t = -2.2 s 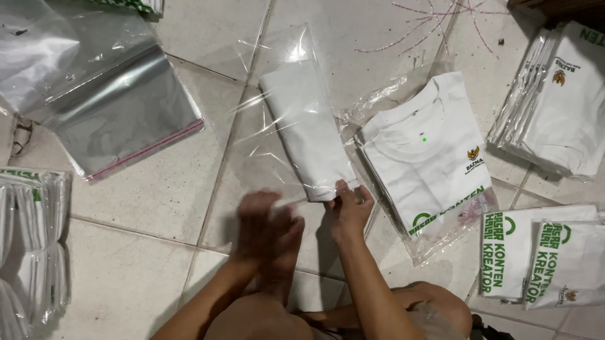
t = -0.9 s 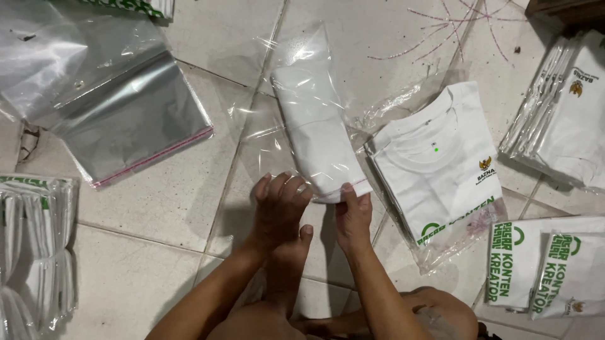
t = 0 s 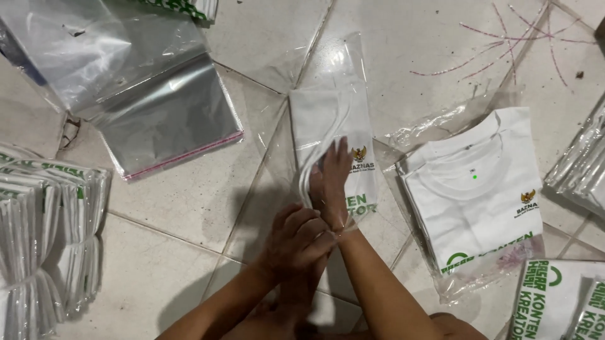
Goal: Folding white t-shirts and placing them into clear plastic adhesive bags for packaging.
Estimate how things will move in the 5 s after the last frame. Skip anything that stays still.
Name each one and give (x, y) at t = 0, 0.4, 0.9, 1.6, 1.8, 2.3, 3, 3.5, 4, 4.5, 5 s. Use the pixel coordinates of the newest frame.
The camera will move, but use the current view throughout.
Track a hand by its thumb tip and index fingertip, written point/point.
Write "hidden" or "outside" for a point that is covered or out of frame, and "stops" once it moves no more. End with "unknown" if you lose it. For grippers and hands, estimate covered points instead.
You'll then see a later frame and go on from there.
white printed t-shirt: (333, 153) (318, 147) (317, 152) (328, 149) (326, 150) (318, 157) (319, 158) (317, 136) (321, 252) (311, 196) (312, 181)
clear plastic adhesive bag: (320, 137) (309, 140) (309, 142) (318, 137) (319, 139) (315, 142) (318, 142) (317, 136) (321, 250) (311, 187) (312, 171)
thin pink adhesive liner strip: hidden hidden hidden hidden hidden hidden hidden hidden hidden (311, 108) (312, 94)
left hand: (331, 233)/(328, 239) (329, 232)/(334, 229) (263, 163)/(249, 159) (273, 160)/(281, 167) (262, 157)/(270, 166) (289, 204)/(277, 206) (259, 185)/(264, 194) (260, 189)/(266, 193) (201, 190)/(203, 206) (265, 182)/(256, 180) (247, 103)/(249, 104)
right hand: (318, 162)/(335, 141) (274, 161)/(258, 140) (280, 157)/(282, 121) (272, 147)/(261, 122) (293, 198)/(276, 176) (377, 196)/(397, 175) (377, 193)/(374, 205) (392, 193)/(388, 202) (519, 240)/(510, 266) (359, 192)/(369, 194) (372, 102)/(375, 106)

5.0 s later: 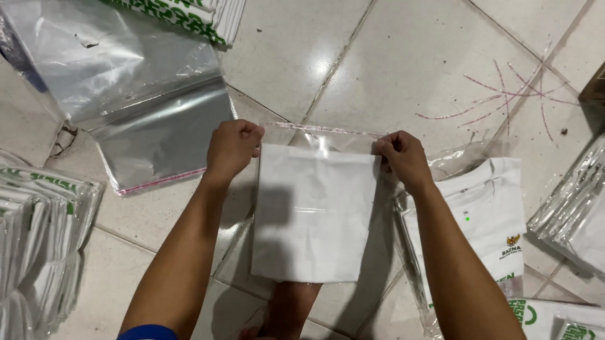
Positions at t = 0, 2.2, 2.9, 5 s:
left hand: (258, 133)/(258, 133) (271, 133)/(270, 128) (266, 132)/(267, 131) (375, 261)/(389, 240)
right hand: (378, 142)/(380, 146) (560, 138)/(574, 122) (383, 144)/(385, 144) unknown

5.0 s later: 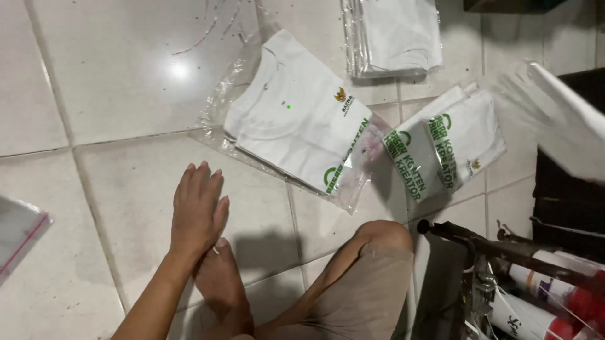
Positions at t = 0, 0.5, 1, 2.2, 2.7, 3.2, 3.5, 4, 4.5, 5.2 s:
white printed t-shirt: (301, 115) (301, 115) (303, 116) (314, 147) (315, 160) (333, 188) (320, 203) (311, 212) (312, 212) (317, 211)
left hand: (225, 198)/(219, 173) (262, 197)/(263, 173) (286, 175)/(284, 141) (286, 104)/(277, 108) (246, 173)/(240, 156) outside outside outside outside outside

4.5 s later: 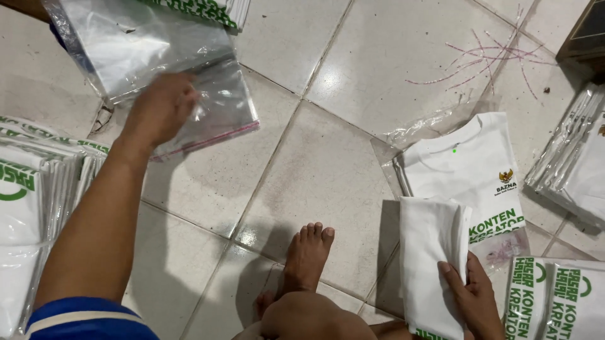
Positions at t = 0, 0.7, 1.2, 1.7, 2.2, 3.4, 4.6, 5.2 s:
white printed t-shirt: (435, 264) (438, 267) (448, 271) (445, 275) (447, 272) (439, 278) (390, 261) (348, 231)
clear plastic adhesive bag: (184, 94) (186, 85) (183, 90) (184, 94) (182, 78) (324, 119) (335, 110) (346, 115)
left hand: (198, 101)/(192, 106) (186, 88)/(176, 96) (221, 147)/(209, 117) (232, 136)/(223, 129) (211, 97)/(209, 100) (346, 168)/(343, 145) (310, 179)/(310, 180) (321, 176)/(346, 162)
right hand: (444, 263)/(444, 251) (447, 265)/(447, 251) (455, 268)/(456, 253) (454, 271)/(454, 257) (457, 270)/(457, 257) (449, 277)/(448, 260) (395, 259)/(391, 248) (369, 229)/(370, 213)

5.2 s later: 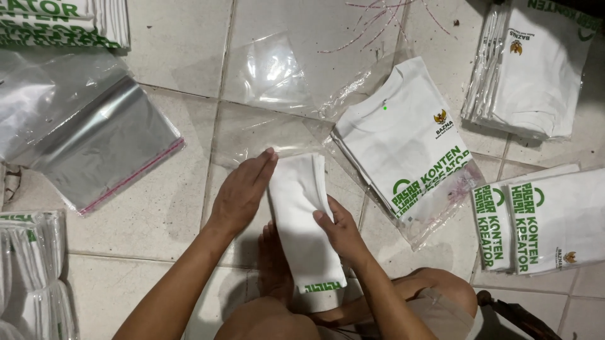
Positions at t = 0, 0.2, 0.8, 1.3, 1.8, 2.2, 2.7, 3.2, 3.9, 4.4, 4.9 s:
white printed t-shirt: (304, 222) (302, 225) (287, 228) (280, 204) (275, 183) (276, 153) (303, 148) (300, 145) (280, 155) (267, 149) (270, 163)
clear plastic adhesive bag: (269, 109) (270, 114) (259, 139) (271, 157) (261, 153) (260, 141) (273, 150) (274, 143) (258, 145) (250, 139) (263, 157)
left hand: (258, 178)/(276, 157) (253, 188)/(274, 172) (227, 201)/(199, 201) (277, 222)/(264, 209) (260, 210)/(259, 206) (233, 179)/(238, 181) (249, 195)/(225, 180) (300, 206)/(299, 217) (278, 220)/(280, 223) (275, 216)/(278, 208) (209, 153)/(205, 156)
right hand: (325, 213)/(325, 196) (310, 210)/(309, 191) (297, 217)/(291, 202) (296, 207)/(297, 194) (304, 214)/(305, 207) (310, 191)/(310, 193) (344, 191)/(345, 200) (319, 196)/(329, 189) (247, 171)/(251, 143) (218, 155)/(207, 132) (308, 242)/(315, 239)

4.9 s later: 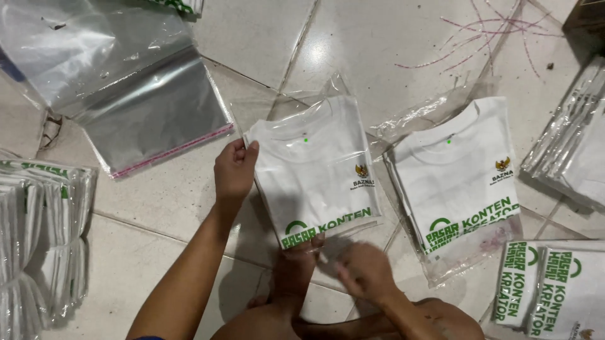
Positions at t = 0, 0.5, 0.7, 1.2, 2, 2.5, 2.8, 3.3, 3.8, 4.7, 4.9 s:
white printed t-shirt: (314, 170) (308, 169) (309, 172) (313, 173) (323, 128) (317, 223) (312, 192) (304, 181) (304, 171) (299, 160) (301, 162)
clear plastic adhesive bag: (307, 161) (304, 157) (305, 161) (312, 161) (322, 132) (318, 213) (312, 179) (303, 168) (303, 157) (301, 147) (302, 149)
thin pink adhesive liner strip: hidden hidden hidden hidden hidden hidden (310, 98) (300, 88) (294, 82) (301, 73) (301, 74)
left hand: (256, 146)/(248, 146) (256, 125)/(249, 121) (246, 129)/(237, 127) (260, 199)/(259, 207) (259, 171)/(253, 159) (211, 147)/(209, 136) (263, 186)/(247, 175) (240, 122)/(239, 127) (240, 113)/(243, 116) (241, 91)/(249, 89) (240, 96)/(247, 93)
right hand: (336, 263)/(343, 260) (362, 198)/(366, 201) (363, 202)/(365, 207) (369, 203)/(365, 214) (397, 180)/(390, 188) (468, 165)/(457, 164) (362, 195)/(369, 185) (360, 128)/(361, 124) (359, 86)/(363, 97) (245, 88)/(253, 91) (245, 93)/(255, 91)

